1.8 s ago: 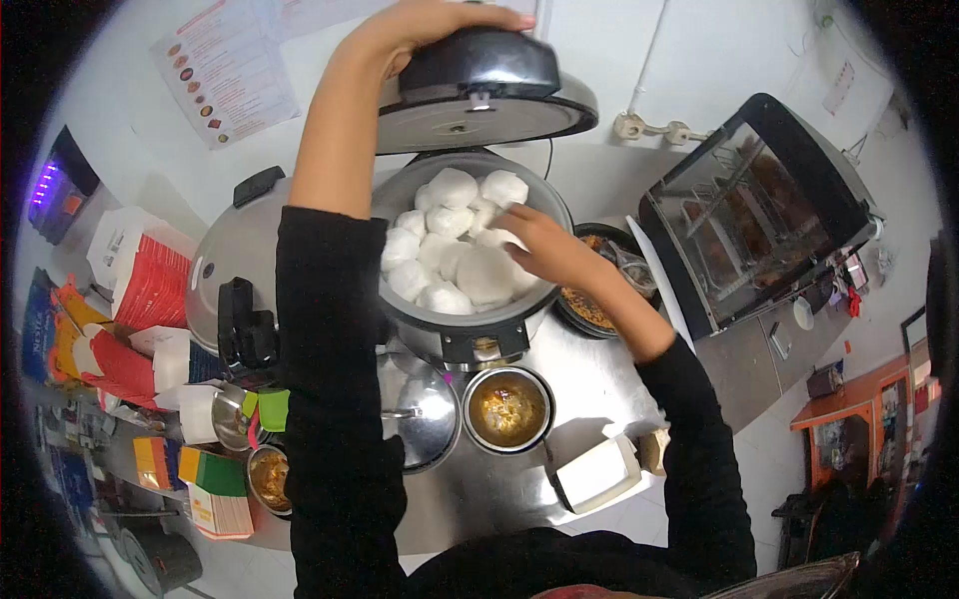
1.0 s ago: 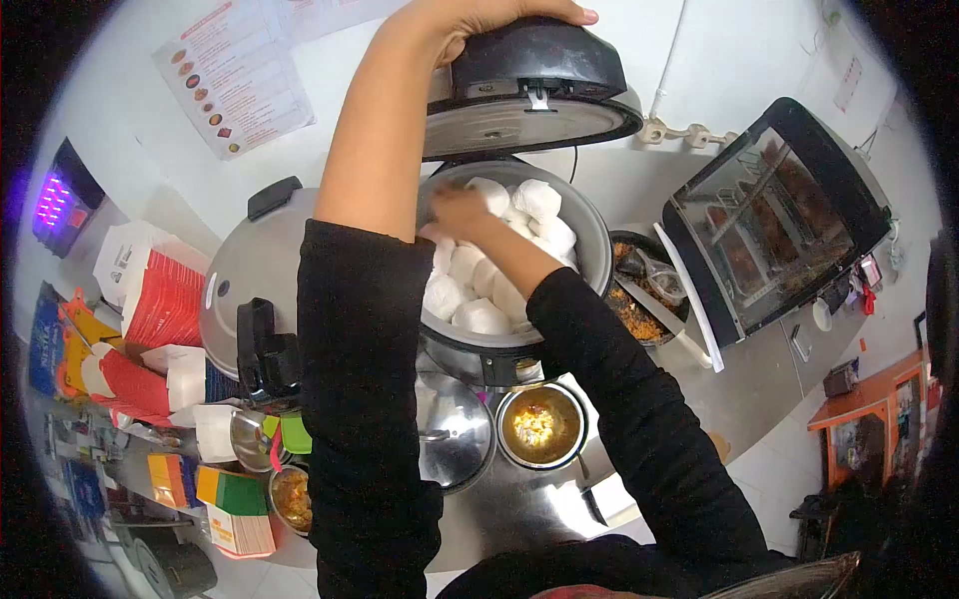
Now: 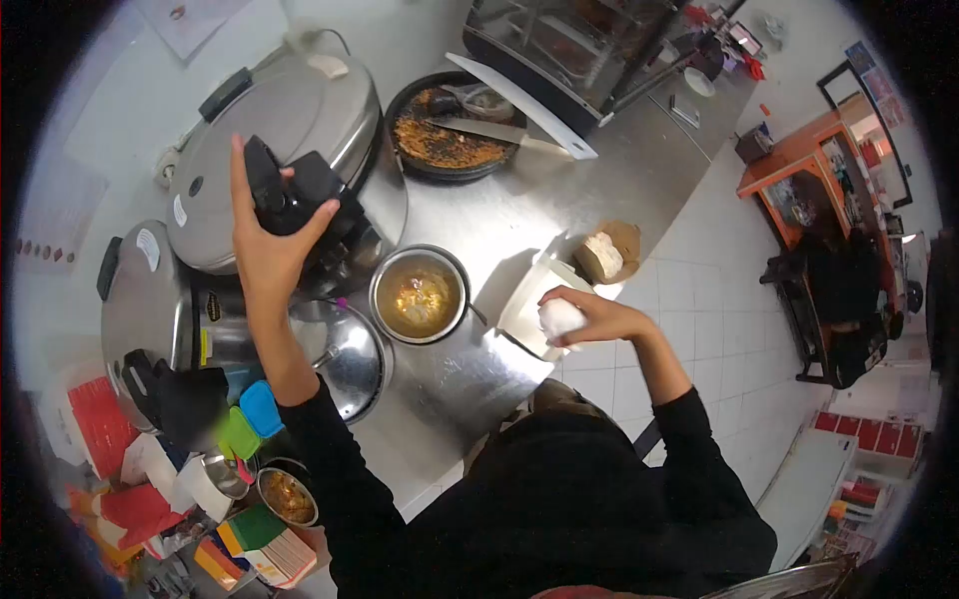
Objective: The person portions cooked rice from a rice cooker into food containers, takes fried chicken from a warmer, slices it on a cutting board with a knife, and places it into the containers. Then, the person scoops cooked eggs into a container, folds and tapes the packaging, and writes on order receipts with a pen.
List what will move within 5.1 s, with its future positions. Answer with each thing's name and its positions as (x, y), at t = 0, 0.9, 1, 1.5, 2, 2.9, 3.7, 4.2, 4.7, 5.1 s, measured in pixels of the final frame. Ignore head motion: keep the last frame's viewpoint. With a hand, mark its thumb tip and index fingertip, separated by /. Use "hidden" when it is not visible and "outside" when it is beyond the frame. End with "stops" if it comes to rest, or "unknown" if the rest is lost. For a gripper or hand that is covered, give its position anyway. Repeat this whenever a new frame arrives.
wrapped white rice ball: (560, 319) (517, 334) (526, 323) (621, 173) stops
white takeout box: (536, 310) (533, 312) (544, 300) (643, 154) stops
brown paper bowl of rice: (607, 253) (611, 248) (618, 245) (682, 165) (686, 149) stops
sliding glass warmer door: hidden hidden hidden (634, 37) (634, 37) (634, 37) (634, 37) (634, 37) (634, 37) (679, 29)
left hand: (334, 198)/(248, 136) (513, 343)/(509, 346) (526, 328)/(526, 328) (624, 201)/(617, 207) (478, 113)/(477, 121) (726, 91)/(730, 81) (750, 95)/(753, 86) (752, 108)/(756, 97) (719, 79)/(712, 67) (667, 60)/(663, 55)
right hand: (559, 346)/(543, 304) (625, 242)/(622, 237) (629, 237)/(623, 236) (692, 160)/(685, 167) (670, 191)/(660, 192) (720, 81)/(713, 78) (724, 63)/(711, 53) (735, 52)/(705, 50) (731, 44)/(712, 37) (749, 46)/(730, 35)

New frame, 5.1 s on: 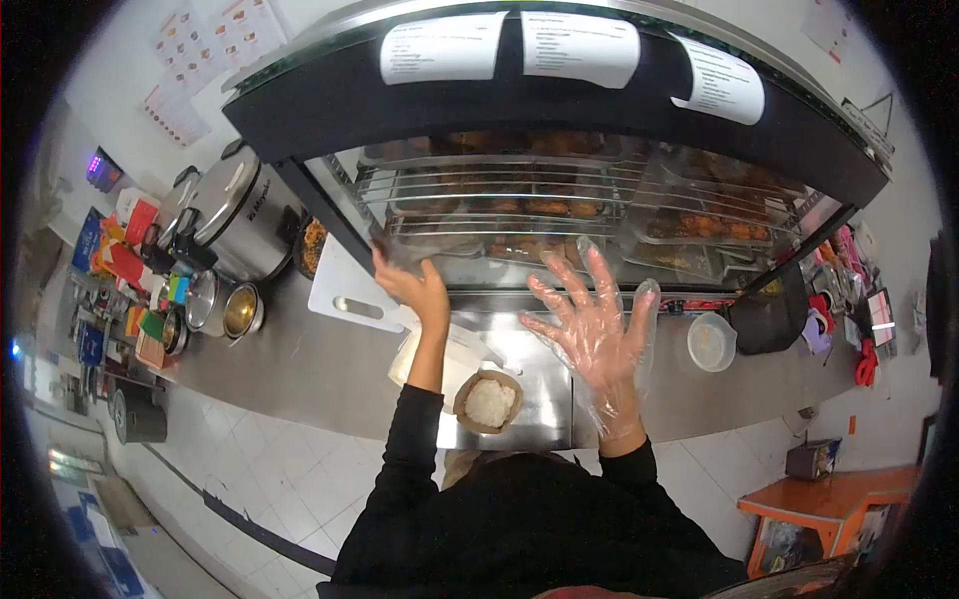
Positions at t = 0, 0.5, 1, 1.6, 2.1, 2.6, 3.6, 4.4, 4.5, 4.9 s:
white cutting board: (352, 288) (352, 288) (346, 256) (281, 248) (225, 373) (284, 409) (346, 391) stops
sliding glass warmer door: (494, 217) (571, 212) (571, 212) (571, 212) (571, 212) (571, 212) (571, 212) (571, 212) (571, 212) hidden
left hand: (426, 263)/(376, 252) (356, 314)/(334, 315) (326, 304)/(340, 302) (244, 263)/(259, 257) (157, 392)/(171, 395) (210, 409)/(228, 413) (283, 398)/(275, 398) (284, 416)/(278, 416) stops
right hand: (656, 293)/(589, 248) (415, 229)/(410, 195) (497, 107)/(511, 96) (548, 92)/(562, 86) (564, 73)/(572, 67) (547, 95)/(556, 85) (594, 136)/(597, 122) (572, 100)/(583, 77) (572, 102)/(583, 78) (562, 121)/(576, 88)

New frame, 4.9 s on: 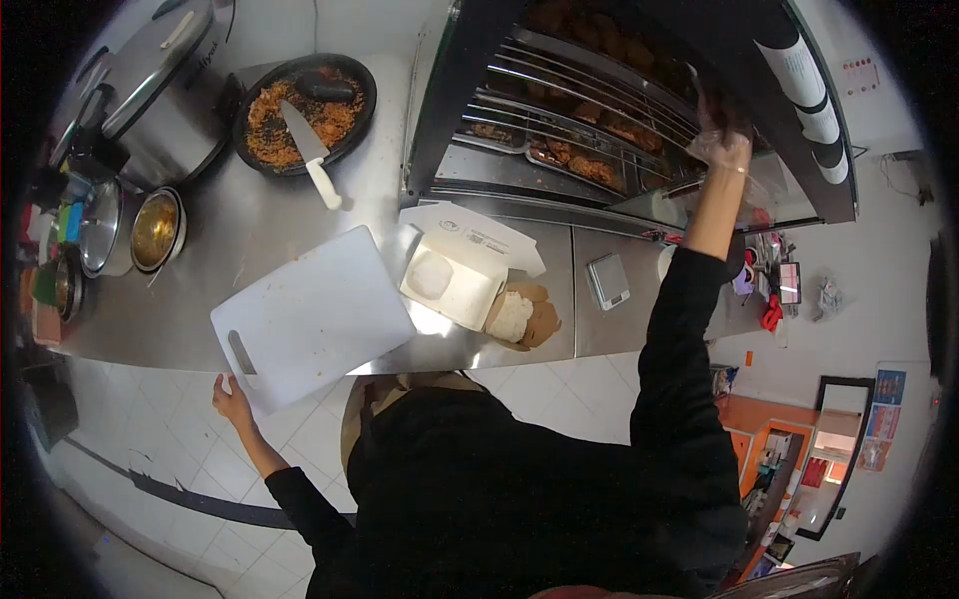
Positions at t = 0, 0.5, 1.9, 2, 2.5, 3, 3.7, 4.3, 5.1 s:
white cutting board: (312, 317) (312, 319) (279, 322) (279, 322) (282, 313) (280, 296) (280, 296) (280, 296) (271, 297)
white-handled kitchen knife: (310, 153) (310, 153) (310, 214) (332, 286) (349, 312) (325, 310) (339, 298) (360, 297) (382, 287)
fried chicken pieces: hidden (448, 242) (328, 303) (328, 303) (328, 303) (328, 303) (328, 303) (328, 303) (306, 300)
left hand: (230, 372)/(219, 374) (248, 386)/(242, 394) (200, 360)/(194, 354) (202, 355)/(197, 350) (239, 294)/(240, 279) (298, 303)/(312, 276) (303, 270)/(331, 246) (324, 279)/(349, 250) (217, 331)/(209, 298)
right hand: (709, 91)/(724, 71) (451, 261)/(457, 216) (292, 257)/(307, 252) (319, 311)/(336, 304) (363, 342)/(376, 338) (338, 343)/(353, 348) (340, 317)/(352, 326) (360, 316)/(376, 325) (293, 310)/(297, 271)

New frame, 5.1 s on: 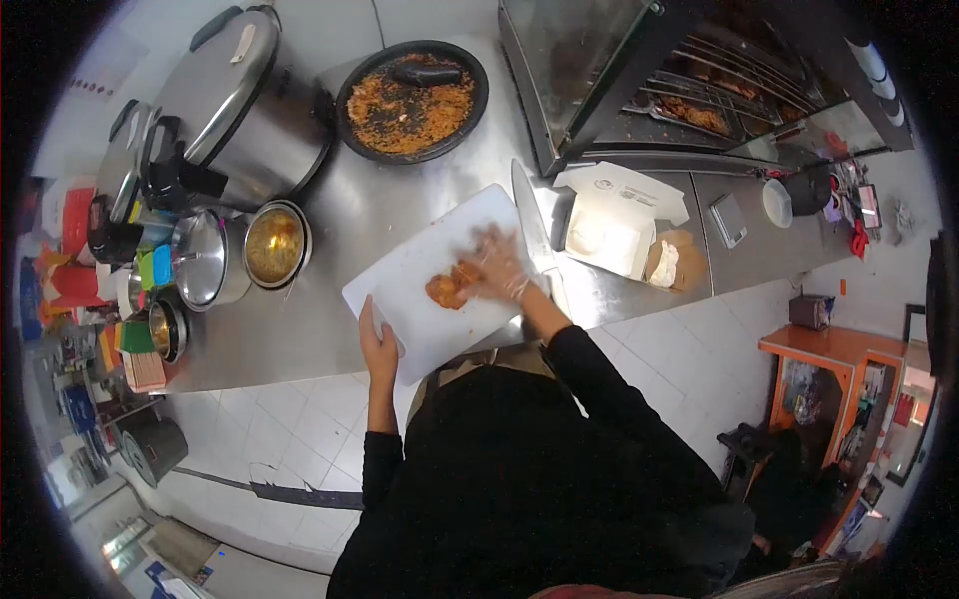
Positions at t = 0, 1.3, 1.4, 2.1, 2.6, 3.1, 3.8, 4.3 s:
brown paper bowl of rice: (673, 262) (673, 262) (673, 262) (673, 262) (673, 262) (673, 262) (683, 265) (745, 234)
white cutting board: (437, 282) (450, 279) (450, 279) (441, 277) (457, 277) stops
fried chicken pieces: (465, 279) (620, 238) stops
small digital scale: (727, 220) (727, 220) (727, 220) (727, 220) (727, 220) (727, 220) (735, 222) (766, 233)
left hand: (384, 327)/(369, 296) (376, 328)/(360, 307) (370, 332)/(352, 315) (389, 346)/(364, 357) (588, 256)/(567, 244) (649, 261)/(631, 260) (677, 270)/(663, 255) (744, 239)/(729, 234)
right hand: (462, 290)/(459, 251) (464, 279)/(459, 259) (440, 307)/(431, 291) (796, 76)/(800, 81) (744, 232)/(745, 228) (736, 259)/(735, 246) (736, 224)/(734, 224) (834, 180)/(831, 176)

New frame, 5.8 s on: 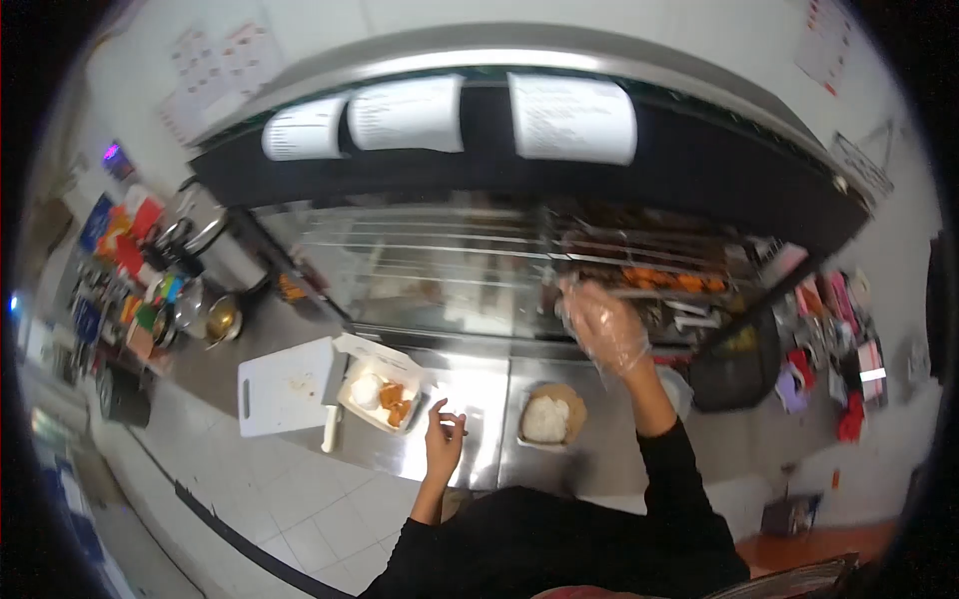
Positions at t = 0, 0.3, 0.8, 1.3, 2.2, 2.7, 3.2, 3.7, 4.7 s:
brown paper bowl of rice: (550, 416) (550, 416) (550, 416) (550, 416) (550, 416) (550, 416) (550, 416) (550, 416) (630, 430)
handful of cooked egg: hidden hidden hidden hidden (564, 404) (542, 415) (544, 413) (544, 413) (631, 429)
left hand: (462, 418)/(446, 401) (482, 435)/(472, 419) (484, 456)/(475, 444) (486, 451)/(479, 443) (510, 446)/(504, 433) (514, 455)/(508, 442) (526, 471)/(520, 449) (525, 468)/(519, 442) (524, 465)/(512, 439)
right hand: (576, 310)/(571, 294) (708, 209)/(712, 194) (724, 174)/(728, 166) (705, 160)/(710, 154) (549, 412)/(548, 402) (563, 406)/(552, 401) (699, 258)/(686, 248) (712, 222)/(735, 211) (647, 442)/(658, 449)

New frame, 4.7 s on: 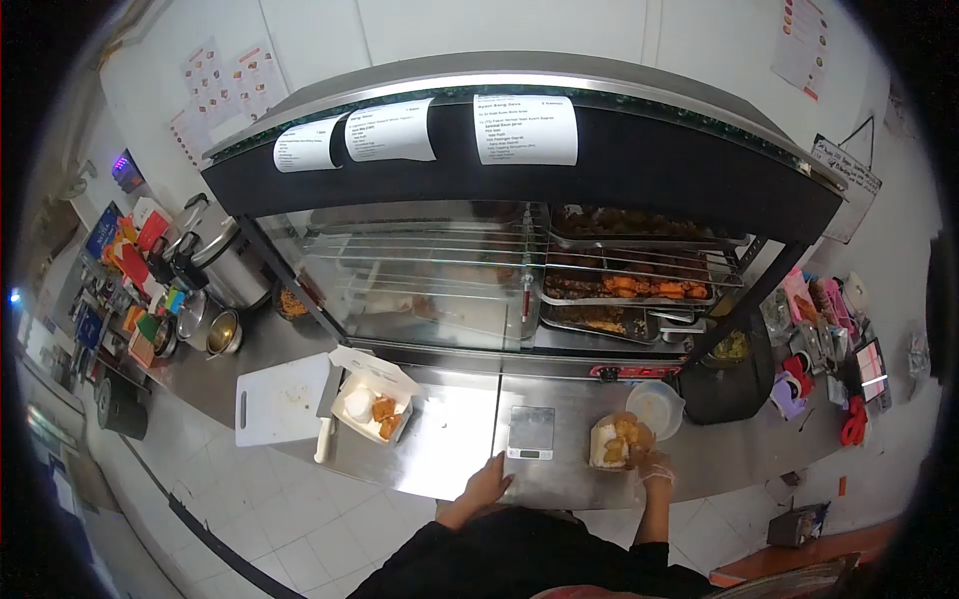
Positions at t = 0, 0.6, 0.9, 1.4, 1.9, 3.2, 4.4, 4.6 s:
sliding glass warmer door: (435, 276) (435, 277) (479, 280) (635, 280) (605, 291) hidden hidden hidden
empty white takeout box: hidden hidden hidden hidden hidden (100, 307) (119, 275) (122, 276)
left hand: (513, 477)/(501, 452) (508, 479)/(495, 453) (510, 479)/(495, 450) (503, 480)/(492, 454) (398, 492)/(384, 479) (166, 405)/(167, 401) (145, 282)/(145, 283) (145, 283)/(146, 282)
right hand: (638, 453)/(650, 459) (525, 307)/(535, 310) (566, 313)/(574, 314) (696, 318)/(700, 322) (430, 375)/(445, 356) (121, 355)/(121, 354) (137, 286)/(138, 283) (143, 288)/(145, 286)

